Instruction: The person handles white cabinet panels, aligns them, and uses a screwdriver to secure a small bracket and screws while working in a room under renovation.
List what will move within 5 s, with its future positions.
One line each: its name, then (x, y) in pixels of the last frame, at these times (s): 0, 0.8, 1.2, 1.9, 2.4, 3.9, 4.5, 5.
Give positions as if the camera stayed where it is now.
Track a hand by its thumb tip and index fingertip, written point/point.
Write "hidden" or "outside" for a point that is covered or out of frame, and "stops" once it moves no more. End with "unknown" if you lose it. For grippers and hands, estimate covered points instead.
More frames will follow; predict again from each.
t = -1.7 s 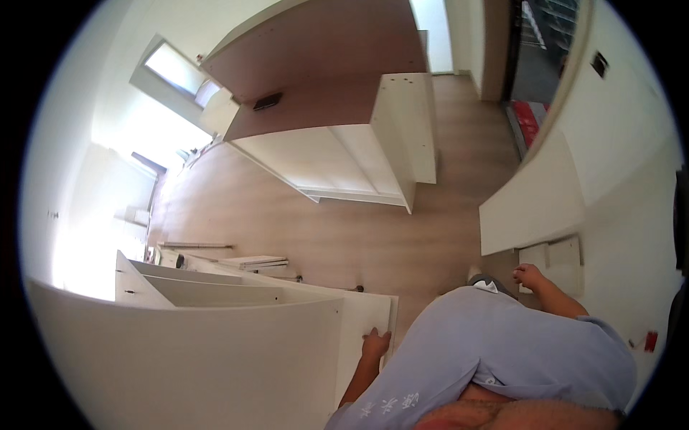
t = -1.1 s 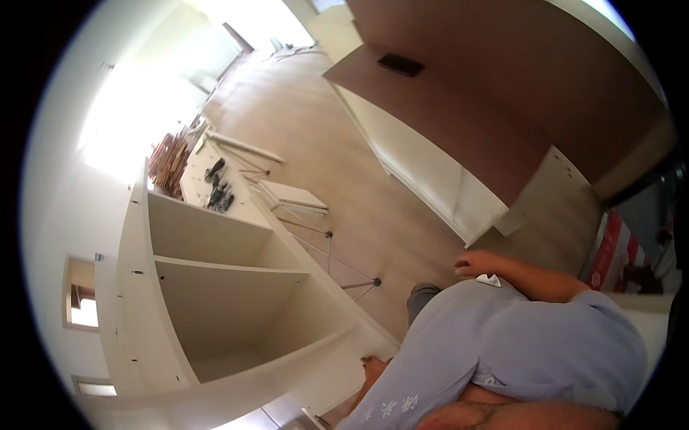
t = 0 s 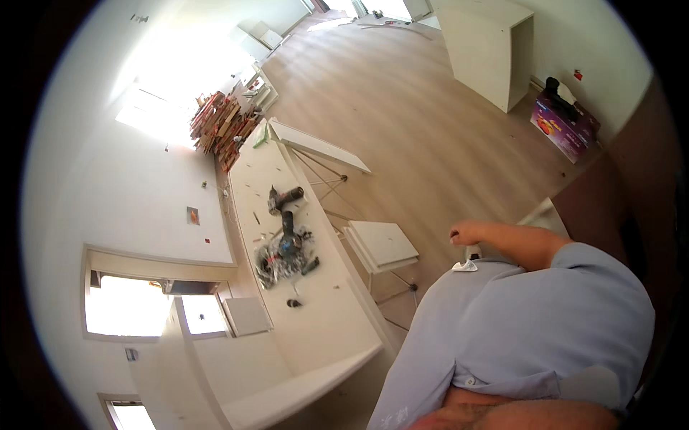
wide white cabinet panel: (320, 147) (320, 147) (320, 147) (321, 151) (334, 138) (339, 121) (339, 121) (344, 124)
narrow white cabinet panel: hidden hidden hidden (265, 119) (265, 119) (285, 107) (303, 112) (326, 121)
left hand: (409, 335)/(405, 339) (322, 183)/(323, 189) (290, 150)/(288, 154) (302, 140)/(301, 146) (328, 156)/(329, 165) (305, 122)/(304, 128) (333, 124)/(328, 125) (361, 129)/(354, 130)
right hand: (450, 244)/(450, 239) (460, 152)/(463, 156) (415, 126)/(420, 129) (306, 88)/(306, 90) (307, 114)/(304, 118) (310, 84)/(307, 90) (306, 87)/(304, 94) (311, 89)/(311, 96)

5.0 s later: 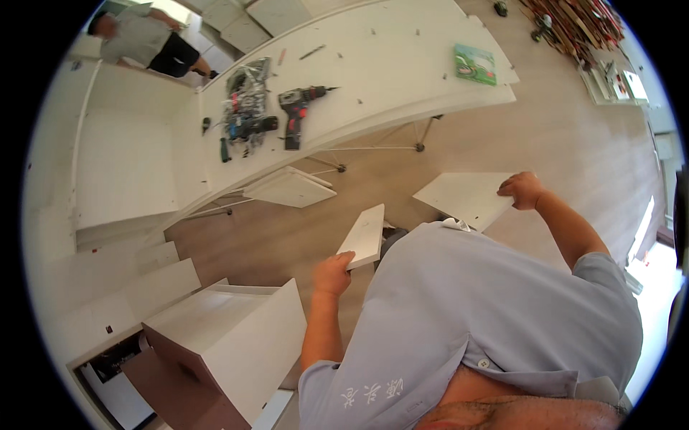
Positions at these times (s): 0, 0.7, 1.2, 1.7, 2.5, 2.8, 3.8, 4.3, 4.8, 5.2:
wide white cabinet panel: (467, 197) (420, 171) (408, 161) (411, 151) (410, 151) (412, 154) (418, 146) (417, 147) (422, 148) (410, 163)
narrow white cabinet panel: (363, 236) (322, 258) (321, 249) (318, 240) (310, 252) (309, 253) (319, 245) (319, 244) (312, 247) (312, 245)
left hand: (344, 266)/(353, 255) (321, 279)/(318, 268) (312, 276)/(308, 265) (305, 259)/(301, 250) (306, 263)/(303, 258) (306, 260)/(303, 254) (301, 265)/(295, 257) (302, 265)/(297, 257) (302, 259)/(297, 254) (307, 258)/(300, 254)
right hand: (515, 202)/(502, 195) (444, 162)/(444, 149) (434, 159)/(435, 148) (417, 121)/(424, 119) (421, 117)/(433, 119) (420, 111)/(428, 119) (464, 133)/(459, 123) (466, 133)/(456, 125) (468, 139)/(465, 132) (440, 165)/(441, 155)

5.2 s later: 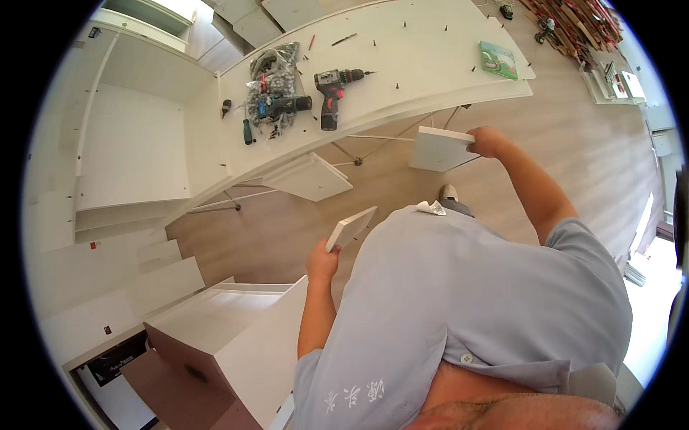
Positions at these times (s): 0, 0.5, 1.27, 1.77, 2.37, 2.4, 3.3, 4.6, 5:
wide white cabinet panel: (442, 148) (440, 153) (443, 150) (444, 146) (440, 147) (439, 144) (449, 123) (465, 112) (465, 112)
narrow white cabinet panel: (351, 228) (345, 233) (351, 257) (366, 254) (376, 273) (376, 273) (366, 269) (352, 210) (404, 218)
left hand: (339, 245)/(330, 242) (325, 227)/(312, 222) (340, 289)/(339, 287) (370, 281)/(368, 284) (377, 287)/(372, 293) (376, 288)/(372, 294) (407, 323)/(405, 331) (373, 300)/(306, 287) (424, 271)/(376, 253)
right hand: (472, 150)/(471, 141) (471, 155)/(471, 149) (470, 150)/(470, 143) (474, 147)/(473, 139) (475, 147)/(472, 138) (474, 145)/(471, 136) (469, 102)/(463, 93) (408, 208)/(387, 193) (424, 203)/(411, 189)

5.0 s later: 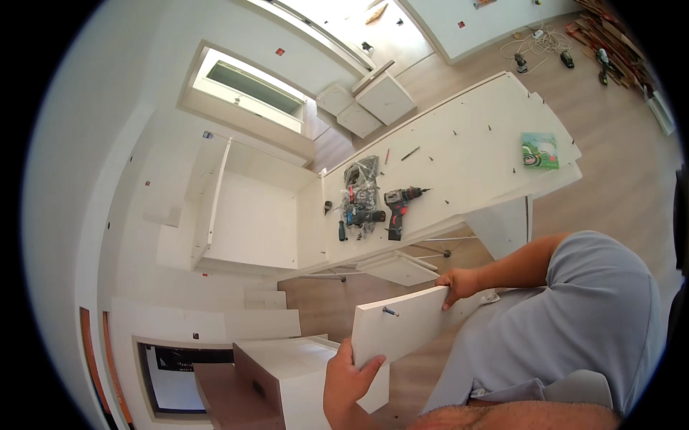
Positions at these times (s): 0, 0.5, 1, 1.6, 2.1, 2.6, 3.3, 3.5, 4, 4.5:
wide white cabinet panel: (502, 226) (502, 226) (495, 238) (490, 255) (489, 254) (489, 254) (488, 254) (489, 254) (488, 258) (492, 254)
narrow white cabinet panel: (407, 321) (457, 308) (450, 307) (460, 289) (465, 281) (468, 278) (476, 274) (477, 277) (480, 281) (473, 282)
left hand: (382, 357)/(362, 340) (433, 332)/(425, 336) (434, 319)/(425, 325) (453, 296)/(445, 300) (464, 289)/(457, 293) (470, 287)/(463, 290) (481, 283)/(472, 285) (485, 288)/(477, 284) (488, 293)/(479, 288) (468, 291)/(463, 288)
right hand: (445, 309)/(438, 297) (464, 261)/(457, 254) (508, 228)/(505, 221) (516, 247)/(512, 240) (516, 245)/(512, 238) (515, 245)/(511, 239) (514, 245)/(510, 240) (512, 248)/(509, 242) (505, 258)/(506, 247) (514, 248)/(509, 242)

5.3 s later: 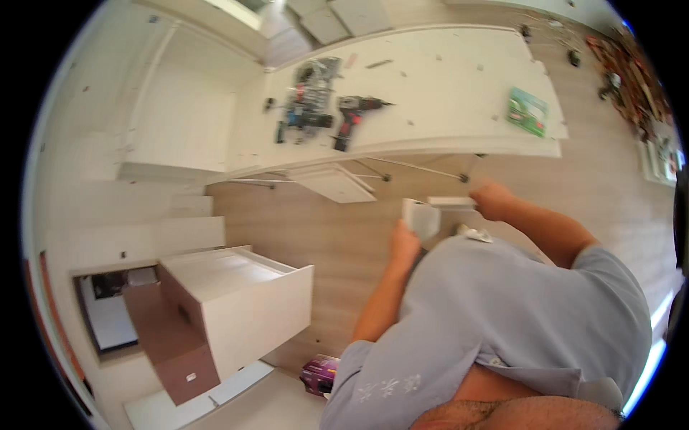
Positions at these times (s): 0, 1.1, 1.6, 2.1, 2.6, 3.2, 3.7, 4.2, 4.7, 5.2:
wide white cabinet panel: (452, 209) (474, 214) (478, 205) (491, 207) (491, 214) (491, 217) (490, 210) (481, 211) (438, 201) (435, 181)
narrow white cabinet panel: (421, 218) (388, 237) (390, 235) (386, 235) (386, 235) (386, 232) (378, 236) (367, 235) (368, 250) (379, 251)
left hand: (413, 232)/(406, 224) (371, 250)/(363, 247) (373, 245)/(366, 243) (363, 249)/(356, 246) (365, 253)/(356, 250) (373, 239)/(364, 235) (365, 215)/(361, 201) (351, 235)/(349, 228) (346, 266)/(345, 260) (352, 273)/(347, 265)
right hand: (480, 207)/(478, 203) (498, 223)/(488, 217) (500, 204)/(491, 201) (520, 200)/(508, 202) (525, 217)/(514, 213) (504, 229)/(511, 215) (498, 218)/(508, 213) (493, 230)/(501, 218) (463, 199)/(457, 188) (464, 160)/(453, 147)

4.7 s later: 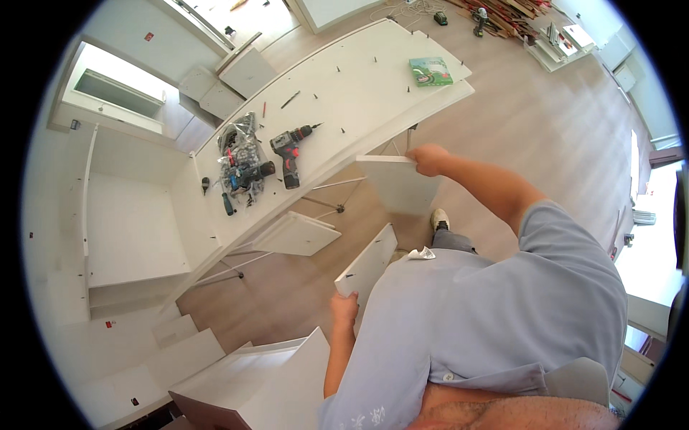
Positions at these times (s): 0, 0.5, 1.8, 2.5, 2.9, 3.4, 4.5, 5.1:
wide white cabinet panel: (402, 183) (389, 170) (383, 160) (383, 160) (383, 160) (383, 160) (416, 190) (420, 190)
narrow white cabinet panel: (367, 266) (376, 262) (387, 223) (481, 176) (475, 172) (468, 170) stops
left hand: (357, 292)/(352, 289) (366, 297)/(356, 294) (212, 315)/(215, 298) (366, 274)/(362, 271) (342, 319)/(343, 320) (339, 249)/(333, 245) (379, 216)/(377, 206) (386, 219)/(385, 208)
right hand: (422, 166)/(410, 161) (403, 136)/(387, 132) (498, 147)/(492, 153) (522, 150)/(516, 138) (492, 164)/(496, 158) (482, 165)/(486, 160) (487, 180)/(481, 174) (482, 184)/(476, 180)

